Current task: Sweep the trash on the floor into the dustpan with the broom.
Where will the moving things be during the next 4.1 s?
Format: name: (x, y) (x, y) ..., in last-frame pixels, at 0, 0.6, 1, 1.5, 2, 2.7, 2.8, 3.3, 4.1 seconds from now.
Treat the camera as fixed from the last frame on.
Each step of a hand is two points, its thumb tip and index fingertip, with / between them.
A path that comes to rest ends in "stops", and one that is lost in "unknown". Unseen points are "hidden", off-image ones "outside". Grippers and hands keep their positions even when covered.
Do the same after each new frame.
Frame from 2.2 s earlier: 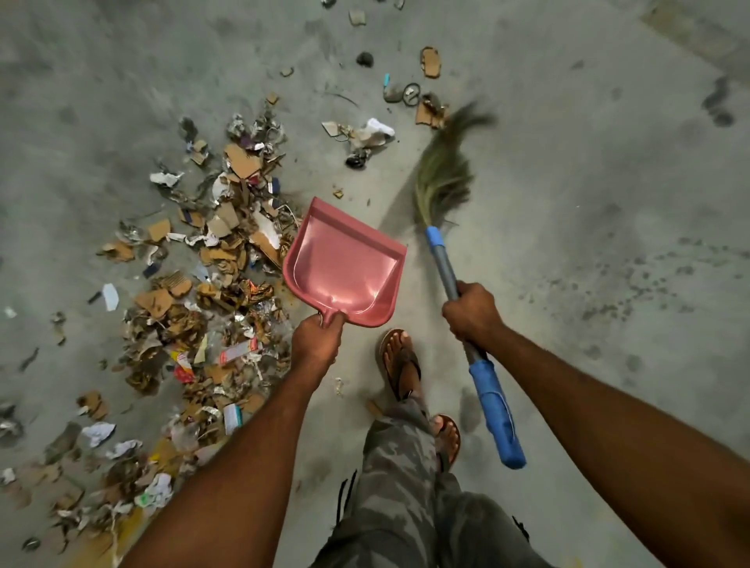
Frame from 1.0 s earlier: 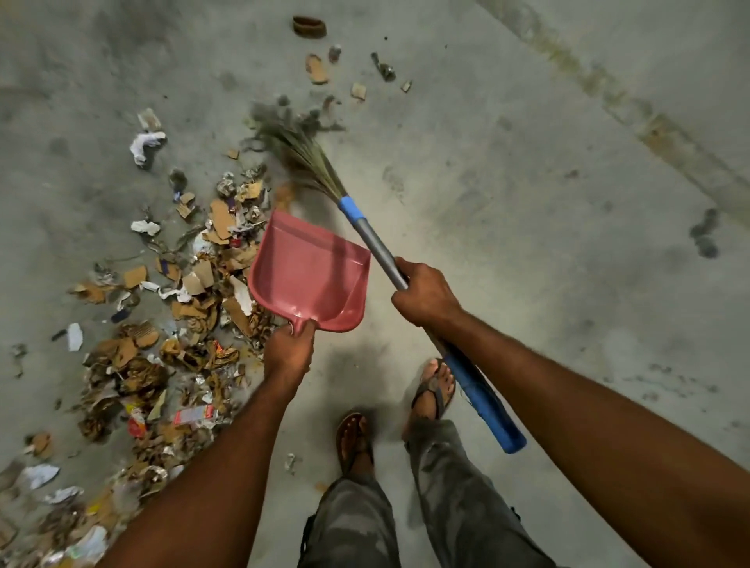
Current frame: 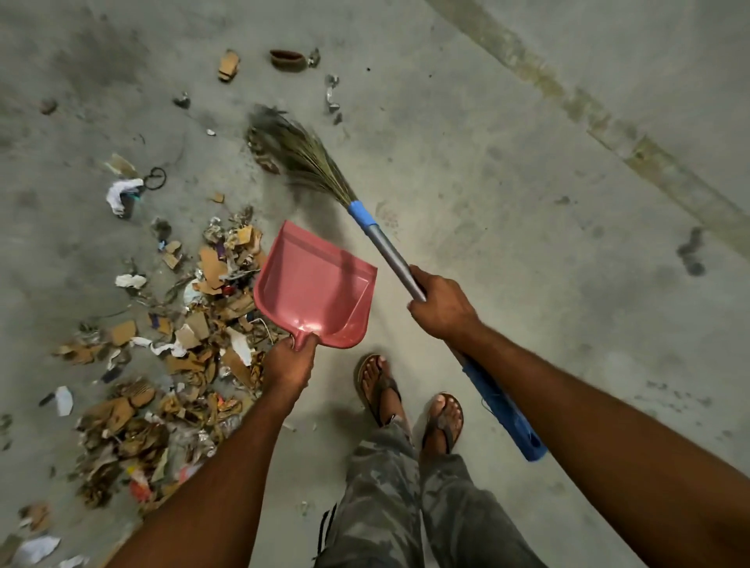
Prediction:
pink plastic dustpan: (315, 287) (337, 203) (336, 193) (334, 91) (270, 86) (260, 139) (261, 153) (336, 243) (418, 386)
grass broom with blue and silver handle: (408, 279) (484, 209) (407, 142) (497, 63) (360, 43) (304, 63) (296, 59) (402, 115) (439, 241)
pile of cardboard and paper scraps: (170, 369) (170, 369) (170, 369) (170, 369) (170, 369) (170, 369) (170, 369) (170, 369) (186, 412)
left hand: (313, 336)/(313, 358) (341, 256)/(343, 274) (351, 235)/(358, 258) (350, 144)/(358, 161) (292, 124)/(307, 144) (306, 159)/(325, 165) (311, 173)/(330, 179) (388, 252)/(410, 257) (471, 375)/(494, 368)
right hand: (418, 304)/(406, 273) (482, 230)/(482, 225) (439, 164)/(409, 147) (502, 93)/(495, 85) (380, 50)/(351, 37) (320, 61)/(303, 68) (318, 60)/(290, 66) (407, 132)/(402, 134) (453, 242)/(414, 247)

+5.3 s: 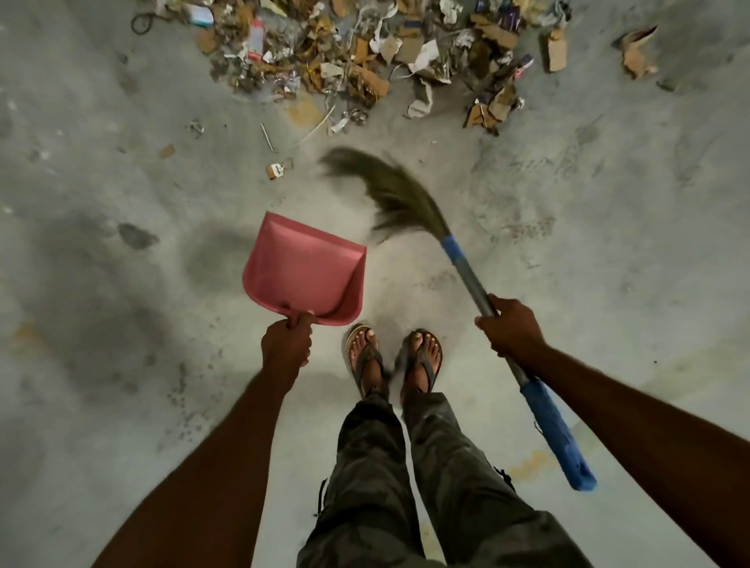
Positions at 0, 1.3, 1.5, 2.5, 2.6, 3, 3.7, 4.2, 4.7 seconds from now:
pink plastic dustpan: (306, 269) (223, 258) (184, 278) (77, 313) (75, 308) (63, 236) (34, 217) outside outside
grass broom with blue and silver handle: (485, 307) (347, 239) (285, 278) (141, 247) (150, 243) (204, 157) (159, 180) (78, 129) (125, 122)
pile of cardboard and paper scraps: (363, 49) (287, 31) (285, 51) (208, 56) (208, 56) outside (332, 11) stops
left hand: (312, 311)/(313, 333) (235, 304)/(241, 325) (200, 319)/(207, 342) (108, 347)/(116, 365) (106, 339)/(114, 356) (94, 270)/(102, 287) (57, 255)/(62, 272) (10, 234)/(18, 252) (11, 226)/(19, 240)
right hand: (479, 315)/(484, 295) (337, 271)/(360, 245) (284, 302)/(296, 271) (175, 272)/(154, 236) (177, 259)/(161, 229) (201, 174)/(219, 170) (159, 195)/(176, 179) (82, 159)/(108, 160) (129, 143)/(160, 153)

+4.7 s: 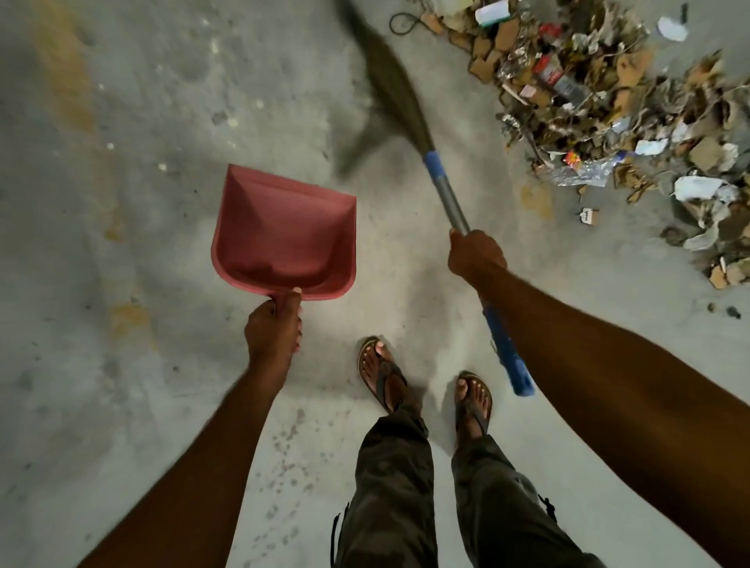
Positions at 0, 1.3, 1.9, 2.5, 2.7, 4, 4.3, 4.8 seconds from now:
pink plastic dustpan: (286, 234) (316, 41) outside outside outside outside outside outside
grass broom with blue and silver handle: (450, 201) (502, 20) outside outside outside outside outside outside
pile of cardboard and paper scraps: (615, 117) (656, 38) outside outside outside outside outside (563, 53)
left hand: (296, 292)/(299, 314) (314, 98)/(318, 133) (245, 15)/(250, 50) outside outside outside outside outside
right hand: (452, 232)/(465, 247) (491, 30)/(469, 80) outside/(397, 42) outside outside outside outside outside

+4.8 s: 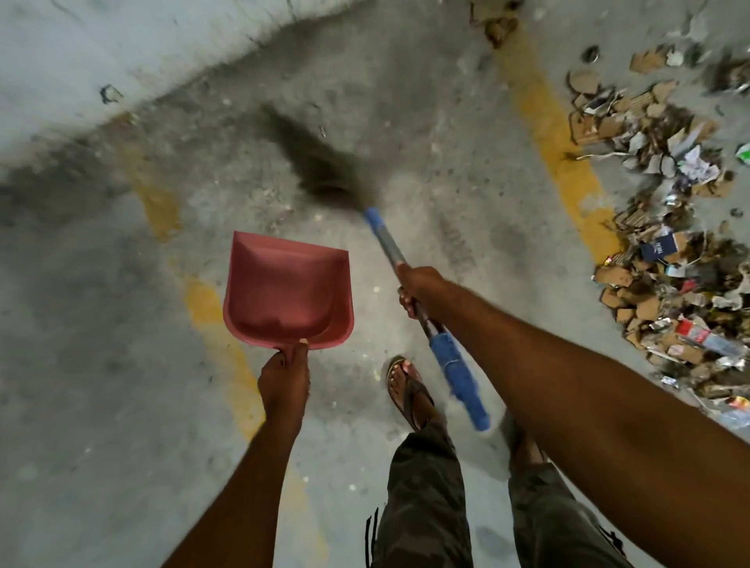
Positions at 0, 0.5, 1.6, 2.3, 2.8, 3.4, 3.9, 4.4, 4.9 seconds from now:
pink plastic dustpan: (288, 293) (270, 276) (241, 73) outside outside outside outside outside outside
grass broom with blue and silver handle: (397, 260) (395, 258) (374, 55) outside (506, 7) (483, 61) (509, 32) outside outside
pile of cardboard and paper scraps: (674, 258) (674, 258) (674, 258) (674, 258) outside outside (683, 262) stops
left hand: (303, 338)/(307, 368) (284, 326)/(288, 351) (241, 122)/(245, 147) (288, 16)/(280, 52) outside outside outside outside outside
right hand: (399, 265)/(401, 291) (384, 257)/(387, 296) (373, 54)/(356, 72) outside/(372, 2) (505, 2)/(463, 29) (480, 57)/(439, 79) (514, 30)/(482, 40) outside outside

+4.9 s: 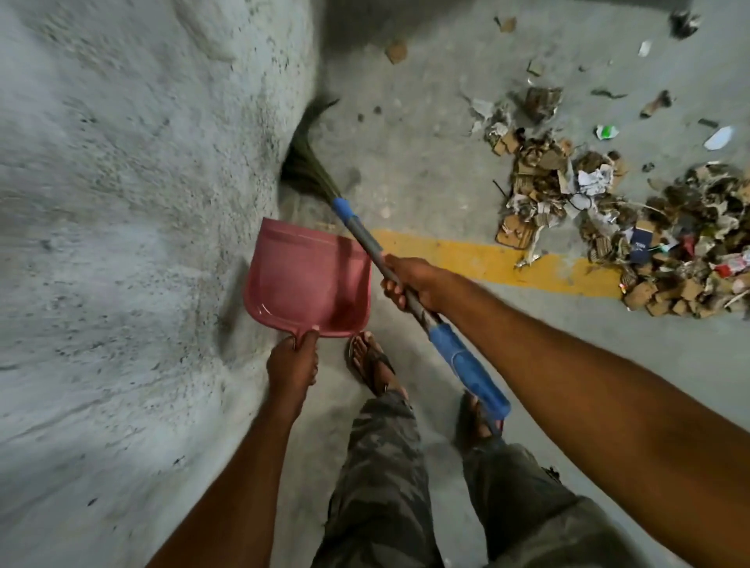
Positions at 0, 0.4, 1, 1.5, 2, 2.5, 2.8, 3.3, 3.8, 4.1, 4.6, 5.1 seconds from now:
pink plastic dustpan: (309, 280) (288, 214) (315, 119) (339, 31) outside outside outside outside outside (487, 1) (462, 54) (424, 129)
grass broom with blue and silver handle: (383, 265) (384, 210) (400, 123) (430, 63) (401, 0) outside (463, 13) outside (536, 89) (588, 81) (595, 209) (501, 279)
pile of cardboard and paper scraps: (639, 228) (639, 228) (639, 228) (639, 228) (639, 228) (639, 228) (639, 228) (639, 228) (639, 228) (639, 228) outside outside
left hand: (312, 325)/(317, 346) (284, 265)/(281, 286) (307, 165)/(304, 186) (331, 77)/(323, 110) (321, 33)/(311, 65) outside/(330, 19) outside/(352, 9) outside outside/(405, 10) (453, 34)/(423, 66) (427, 92)/(409, 110) (391, 166)/(370, 183)
right hand: (390, 250)/(389, 274) (380, 204)/(364, 231) (399, 112)/(377, 144) (434, 49)/(415, 67) outside/(386, 16) outside/(421, 4) outside/(446, 23) outside (543, 82)/(518, 107) (586, 71)/(552, 109) (599, 199)/(572, 221) (502, 271)/(481, 303)

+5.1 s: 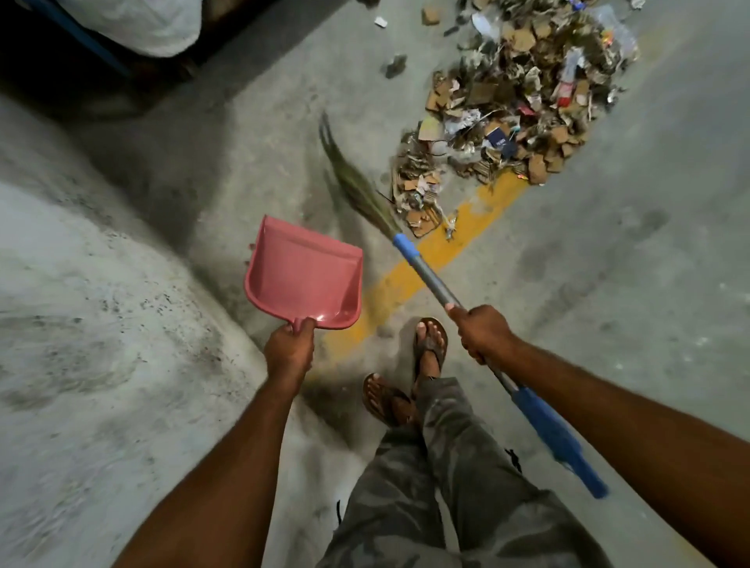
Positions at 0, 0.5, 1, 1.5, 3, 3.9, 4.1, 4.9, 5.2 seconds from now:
pink plastic dustpan: (305, 274) (385, 281) (445, 258) (496, 261) (589, 128) (669, 209) (696, 184) outside outside
grass broom with blue and silver handle: (452, 307) (567, 259) (616, 264) (673, 285) (734, 56) outside outside outside outside
pile of cardboard and paper scraps: (516, 105) (566, 116) (639, 69) (613, 100) outside outside outside outside outside
left hand: (311, 316)/(311, 341) (388, 325)/(388, 344) (452, 307)/(455, 327) (497, 305)/(498, 323) (609, 169)/(616, 189) (699, 243)/(723, 253) (725, 216)/(747, 225) outside outside
right hand: (447, 301)/(458, 334) (563, 242)/(568, 268) (620, 271)/(625, 301) (668, 276)/(682, 302) (727, 47)/(735, 74) outside outside outside outside

